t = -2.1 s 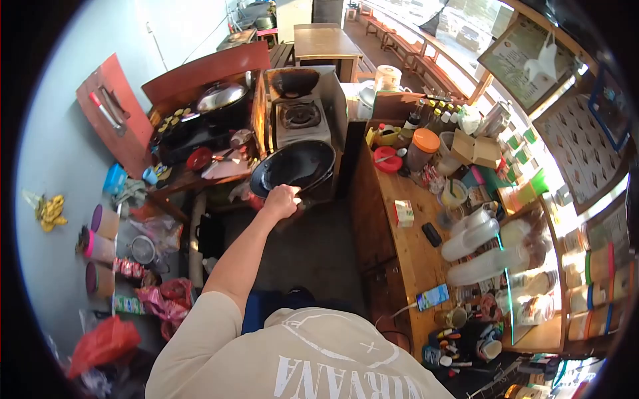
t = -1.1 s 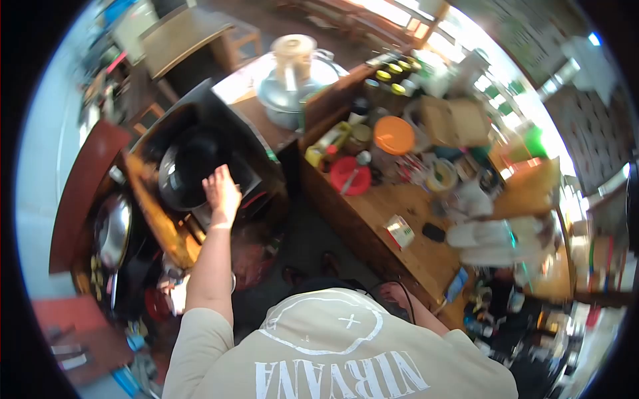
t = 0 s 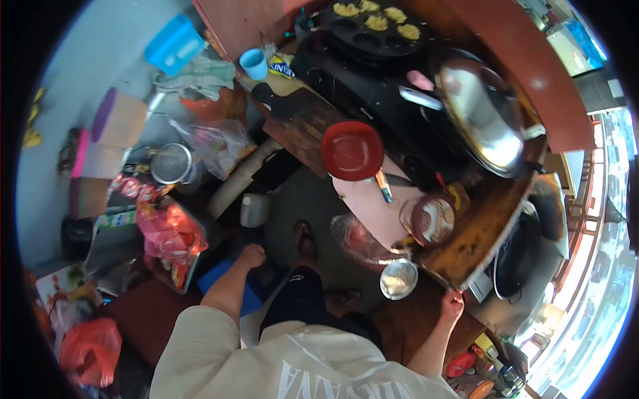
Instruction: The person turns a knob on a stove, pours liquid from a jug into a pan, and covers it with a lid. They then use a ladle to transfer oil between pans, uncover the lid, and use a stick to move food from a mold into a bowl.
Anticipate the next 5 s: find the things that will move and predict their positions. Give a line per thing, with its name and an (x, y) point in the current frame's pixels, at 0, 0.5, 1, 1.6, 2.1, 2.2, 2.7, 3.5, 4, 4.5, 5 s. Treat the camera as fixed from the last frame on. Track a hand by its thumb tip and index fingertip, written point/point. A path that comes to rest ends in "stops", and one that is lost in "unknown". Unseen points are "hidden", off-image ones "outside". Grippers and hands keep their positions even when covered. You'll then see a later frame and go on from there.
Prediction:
white plastic jug: (255, 209) (256, 206) (263, 224) (272, 262) (272, 273) (272, 274) (281, 285) (512, 301) (518, 276) (528, 277) (523, 263)
white jug cap: (247, 202) (249, 198) (260, 216) (276, 262) (278, 273) (278, 272) (316, 296) (552, 317) (544, 300) (545, 311) (551, 335)
left hand: (263, 257)/(262, 254) (249, 219)/(245, 217) (249, 236)/(247, 229) (250, 274)/(250, 261) (250, 283)/(249, 271) (250, 284)/(249, 272) (259, 303)/(273, 282) (559, 348)/(573, 323) (555, 321)/(563, 303) (558, 320)/(564, 307) (550, 308)/(554, 295)
right hand: (457, 294)/(458, 293) (473, 299)/(473, 295) (455, 288)/(455, 286) (457, 286)/(458, 284) (456, 284)/(456, 283) (457, 285)/(456, 284) (451, 302)/(442, 306) (548, 360)/(563, 330) (541, 321)/(538, 312) (537, 332)/(555, 315) (542, 345)/(556, 339)

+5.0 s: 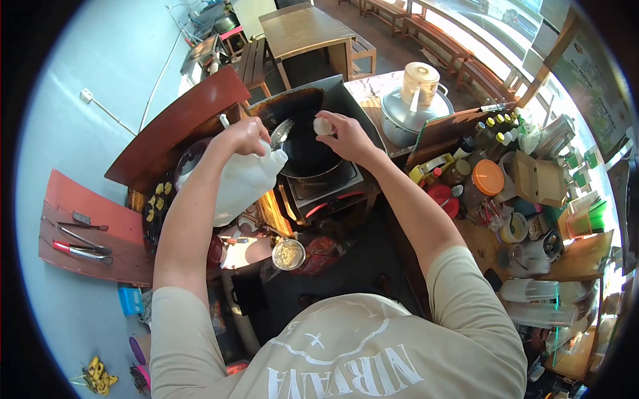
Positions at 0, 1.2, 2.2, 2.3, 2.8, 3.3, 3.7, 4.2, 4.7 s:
white plastic jug: (240, 180) (260, 104) (265, 67) (264, 64) (252, 64) (267, 58) (251, 96) (183, 305) (212, 340)
white jug cap: (323, 126) (433, 251) (431, 274) (434, 273) (439, 282) (443, 281) (441, 241) (187, 259) (206, 318)
left hand: (261, 154)/(267, 143) (319, 139)/(318, 137) (308, 117)/(319, 117) (310, 115)/(318, 115) (315, 109)/(311, 111) (321, 112)/(316, 114) (298, 71)/(294, 70) (160, 315)/(139, 297) (210, 342)/(200, 333)
right hand: (320, 140)/(319, 120) (428, 256)/(432, 248) (426, 278)/(431, 270) (428, 277)/(433, 269) (436, 286)/(438, 281) (439, 287)/(441, 280) (437, 254)/(436, 236) (199, 280)/(185, 247) (217, 325)/(208, 321)

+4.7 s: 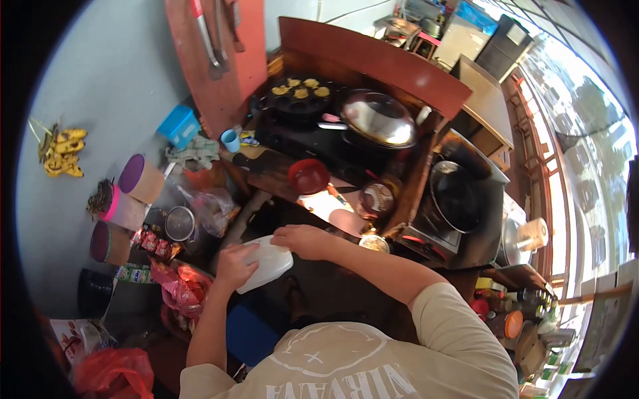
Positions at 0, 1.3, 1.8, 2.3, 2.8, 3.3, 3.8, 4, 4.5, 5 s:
white plastic jug: (263, 262) (256, 256) (254, 255) (260, 239) hidden hidden hidden hidden hidden hidden
white jug cap: (279, 237) (265, 255) (257, 254) hidden hidden hidden hidden hidden hidden hidden
domed steel lid: (378, 119) (378, 119) (378, 119) (378, 119) (377, 117) (400, 99) (472, 154) (486, 197) (486, 274) (477, 287)
metal ladle with pink grip: (332, 118) (332, 118) (332, 118) (332, 118) (332, 118) (350, 116) (355, 87) (352, 74) (367, 118) (379, 119)
left hand: (258, 263)/(257, 245) (254, 265)/(253, 260) (252, 265)/(249, 259) (264, 250)/(261, 242) (313, 137)/(304, 125) (337, 117)/(334, 113) (335, 86)/(333, 87) (332, 78)/(331, 78) (342, 114)/(341, 110) (348, 113)/(348, 111)
right hand: (284, 255)/(278, 242) (278, 256)/(288, 270) (305, 263)/(314, 270) (357, 186)/(356, 187) (386, 96)/(394, 95) (413, 82)/(421, 83) (492, 136)/(499, 140) (509, 181)/(514, 186) (512, 266)/(517, 268) (501, 285)/(506, 287)

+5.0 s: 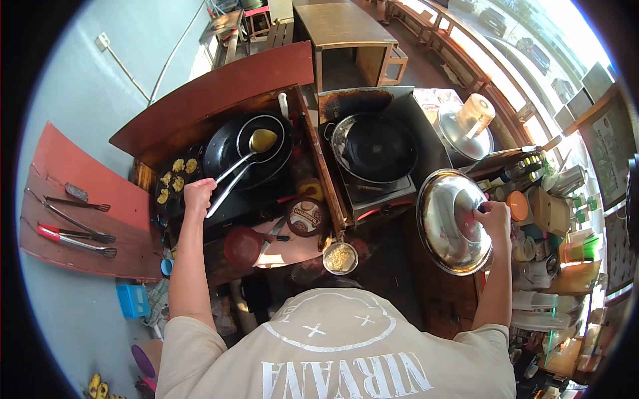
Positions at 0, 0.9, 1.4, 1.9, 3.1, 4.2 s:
domed steel lid: (454, 221) (459, 237) (457, 239) (445, 233) (449, 246) (440, 236)
metal ladle with pink grip: (243, 160) (324, 146) (282, 133) (233, 164) (301, 140) (228, 156)
left hand: (214, 184)/(214, 181) (288, 160)/(285, 156) (250, 169)/(246, 161) (210, 181)/(208, 177) (262, 157)/(261, 154) (204, 177)/(202, 171)
right hand: (476, 212)/(483, 207) (483, 232)/(486, 230) (479, 233)/(483, 229) (468, 227)/(472, 221) (471, 241)/(475, 238) (462, 231)/(466, 225)

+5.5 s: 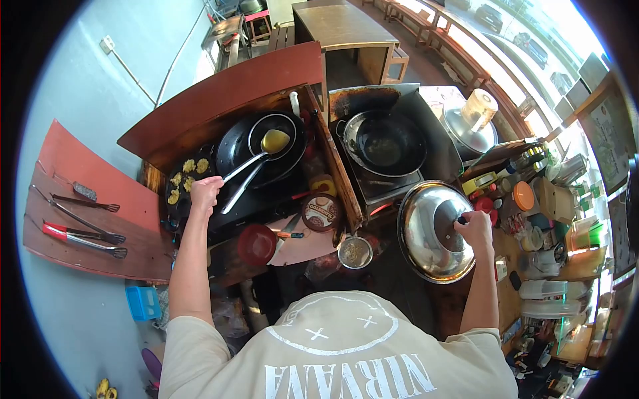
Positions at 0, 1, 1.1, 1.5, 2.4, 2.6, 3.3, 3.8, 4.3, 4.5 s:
domed steel lid: (438, 231) (448, 239) (450, 240) (456, 223) (403, 152) (404, 152) (412, 153) (415, 157) (414, 153) (415, 149)
metal ladle with pink grip: (252, 161) (329, 135) (341, 138) (322, 134) (243, 163) (249, 163) (247, 164) (251, 157) (294, 146) (325, 150)
left hand: (222, 182)/(221, 179) (289, 147)/(289, 144) (306, 148)/(305, 144) (294, 156)/(293, 147) (223, 178)/(222, 175) (227, 180)/(227, 178) (222, 181)/(222, 178) (221, 177)/(221, 175) (257, 160)/(258, 157) (292, 160)/(293, 156)
right hand: (459, 223)/(463, 220) (467, 233)/(472, 227) (469, 233)/(474, 227) (477, 213)/(482, 206) (417, 134)/(424, 133) (417, 132)/(424, 130) (425, 135)/(430, 132) (428, 138)/(433, 134) (428, 132)/(433, 130) (429, 128)/(434, 128)

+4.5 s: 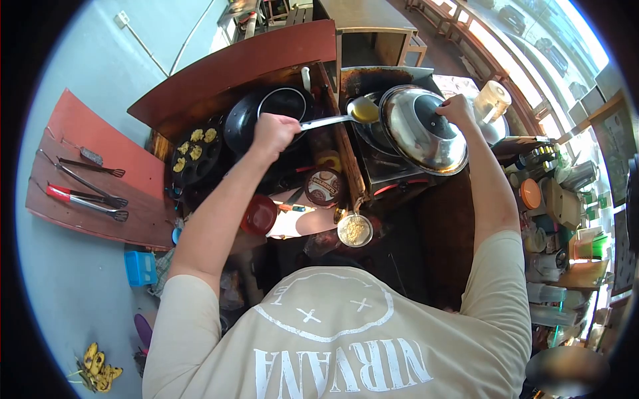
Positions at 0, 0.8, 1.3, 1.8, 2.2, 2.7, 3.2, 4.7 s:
domed steel lid: (423, 130) (411, 119) (409, 120) (411, 120) (412, 119) (412, 120) (415, 121) (402, 116)
metal ladle with pink grip: (330, 121) (242, 123) (254, 136) (246, 126) (259, 131) (258, 126) (260, 124) (258, 116)
left hand: (297, 128)/(298, 125) (224, 142)/(224, 136) (231, 151)/(231, 148) (228, 144)/(225, 140) (236, 148)/(236, 146) (231, 144)/(232, 142) (229, 143)/(230, 140) (236, 141)/(233, 136)
right hand: (439, 110)/(444, 111) (423, 100)/(429, 100) (421, 99)/(426, 99) (422, 100)/(429, 96) (424, 100)/(430, 97) (425, 101)/(430, 97) (425, 102)/(431, 97) (411, 94)/(417, 92)

